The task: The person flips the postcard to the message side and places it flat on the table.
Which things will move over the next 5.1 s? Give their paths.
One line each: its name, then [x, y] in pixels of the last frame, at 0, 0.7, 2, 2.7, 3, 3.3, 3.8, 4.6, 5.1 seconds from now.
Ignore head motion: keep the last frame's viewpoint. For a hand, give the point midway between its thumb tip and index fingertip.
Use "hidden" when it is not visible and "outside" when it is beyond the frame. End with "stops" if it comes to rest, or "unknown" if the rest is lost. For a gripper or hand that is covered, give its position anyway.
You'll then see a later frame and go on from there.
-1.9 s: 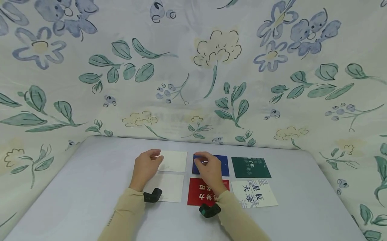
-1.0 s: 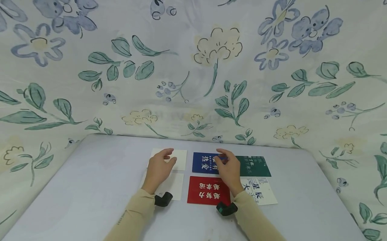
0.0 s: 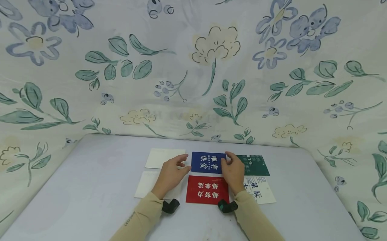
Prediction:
blue postcard with white back: [209, 163] [209, 162] [205, 157] [205, 155] [205, 154] [206, 154] [208, 151] stops
left hand: [180, 160] [186, 168] [181, 161] [181, 160] [181, 158] [182, 158] [183, 153] stops

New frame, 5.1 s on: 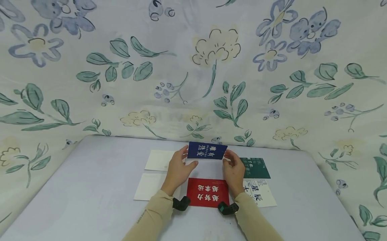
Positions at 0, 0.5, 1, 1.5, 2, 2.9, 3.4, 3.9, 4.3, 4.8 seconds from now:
blue postcard with white back: [207, 151] [207, 152] [206, 154] [207, 157] [207, 160] [205, 164] stops
left hand: [183, 152] [183, 154] [183, 154] [184, 158] [184, 161] [184, 164] [184, 163] [182, 166] [182, 177] [182, 188]
right hand: [216, 153] [216, 153] [216, 154] [217, 153] [215, 158] [210, 162] [210, 160] [211, 160] [218, 174] [218, 186]

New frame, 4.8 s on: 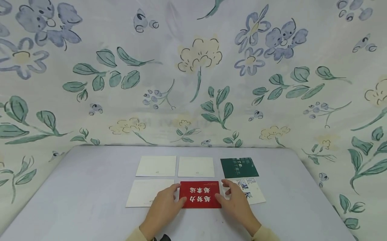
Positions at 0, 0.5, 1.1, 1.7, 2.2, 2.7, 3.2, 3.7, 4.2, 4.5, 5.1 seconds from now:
red postcard with white back: [200, 194] [200, 195] [200, 195] [201, 193] [201, 190] [201, 188] [201, 186] [200, 183] stops
left hand: [174, 191] [177, 196] [178, 194] [176, 190] [176, 188] [175, 185] [175, 185] [174, 184] [174, 182] stops

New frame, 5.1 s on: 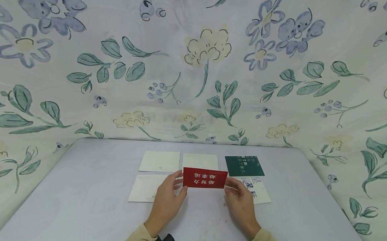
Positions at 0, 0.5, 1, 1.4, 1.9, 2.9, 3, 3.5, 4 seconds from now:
red postcard with white back: [205, 178] [206, 178] [206, 178] [205, 180] [205, 179] [205, 182] [205, 182] [204, 185] [203, 187]
left hand: [175, 177] [178, 177] [176, 179] [174, 179] [174, 181] [174, 183] [174, 183] [173, 185] [173, 187]

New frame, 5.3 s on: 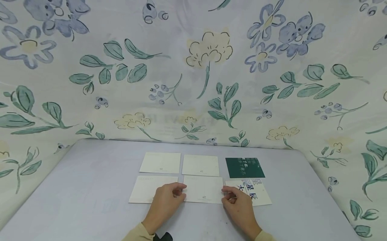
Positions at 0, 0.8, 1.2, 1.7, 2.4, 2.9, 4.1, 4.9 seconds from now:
left hand: [175, 190] [174, 188] [175, 186] [181, 179] [199, 172] [210, 171] [222, 169] [224, 169]
right hand: [212, 193] [212, 192] [215, 187] [227, 176] [239, 165] [242, 162] [248, 166] [251, 165]

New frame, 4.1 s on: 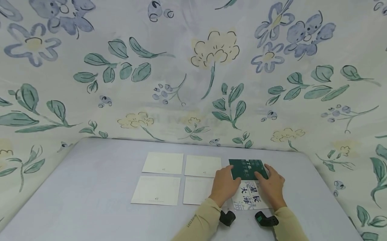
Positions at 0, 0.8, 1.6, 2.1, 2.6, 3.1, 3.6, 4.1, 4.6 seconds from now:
right hand: [251, 168] [255, 167] [257, 168] [256, 167] [256, 166] [257, 166] stops

